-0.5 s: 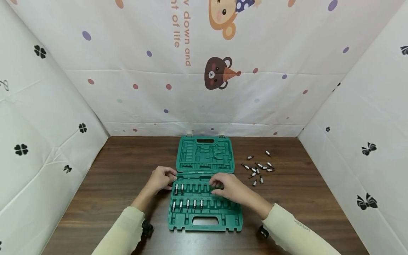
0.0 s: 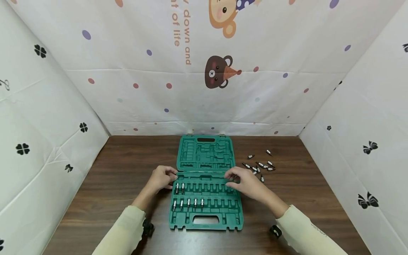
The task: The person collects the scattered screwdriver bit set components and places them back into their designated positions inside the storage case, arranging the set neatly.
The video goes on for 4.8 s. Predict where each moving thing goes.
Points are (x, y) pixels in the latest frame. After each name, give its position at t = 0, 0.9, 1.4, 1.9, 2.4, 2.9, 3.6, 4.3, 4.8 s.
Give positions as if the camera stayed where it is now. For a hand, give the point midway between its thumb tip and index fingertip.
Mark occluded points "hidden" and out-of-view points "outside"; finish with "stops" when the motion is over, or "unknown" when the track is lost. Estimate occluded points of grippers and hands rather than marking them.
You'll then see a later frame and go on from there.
silver socket screwdriver bit: (255, 182) (255, 182) (255, 182) (255, 182) (254, 182) (251, 181) (241, 182) (224, 194) (213, 199)
right hand: (227, 183) (249, 182) (254, 185) (255, 185) (254, 184) (253, 183) (242, 185) (225, 195) (212, 203)

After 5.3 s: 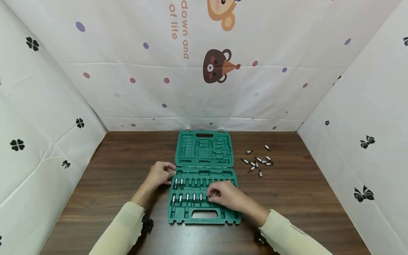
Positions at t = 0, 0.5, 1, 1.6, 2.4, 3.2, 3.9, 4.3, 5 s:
right hand: (208, 201) (206, 199) (206, 197) (206, 198) (206, 196) (236, 182) (255, 178) (261, 178) (261, 178)

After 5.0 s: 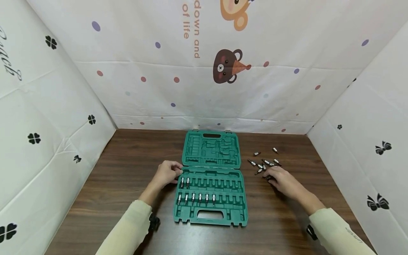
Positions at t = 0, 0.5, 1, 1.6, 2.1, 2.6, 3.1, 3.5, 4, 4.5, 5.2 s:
silver socket screwdriver bit: (268, 178) (267, 178) (265, 177) (257, 177) (246, 182) (237, 188) (228, 192) (222, 195) (220, 198) stops
right hand: (269, 181) (268, 180) (268, 180) (259, 180) (248, 184) (239, 190) (228, 196) (222, 200) stops

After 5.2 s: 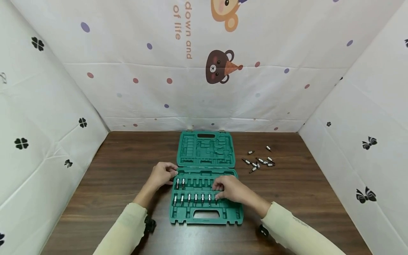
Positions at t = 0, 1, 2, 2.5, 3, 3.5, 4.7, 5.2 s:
right hand: (215, 197) (214, 196) (216, 195) (228, 184) (239, 175) (259, 165) (273, 158) (272, 159)

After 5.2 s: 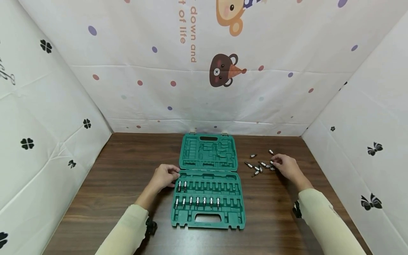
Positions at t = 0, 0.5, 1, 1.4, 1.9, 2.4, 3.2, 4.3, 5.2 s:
silver socket screwdriver bit: (272, 162) (272, 162) (273, 161) (276, 160) (270, 163) (260, 168) (241, 183) (228, 197) (225, 201)
right hand: (275, 163) (275, 163) (276, 161) (278, 160) (271, 163) (261, 170) (242, 186) (228, 201) (225, 202)

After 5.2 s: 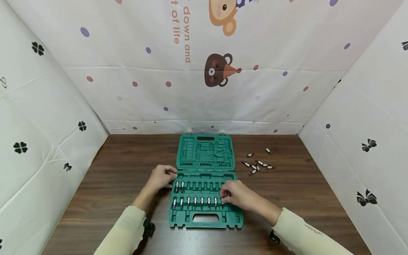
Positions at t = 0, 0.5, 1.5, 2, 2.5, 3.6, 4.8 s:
right hand: (222, 202) (221, 201) (221, 200) (222, 199) (234, 187) (266, 168) (271, 169)

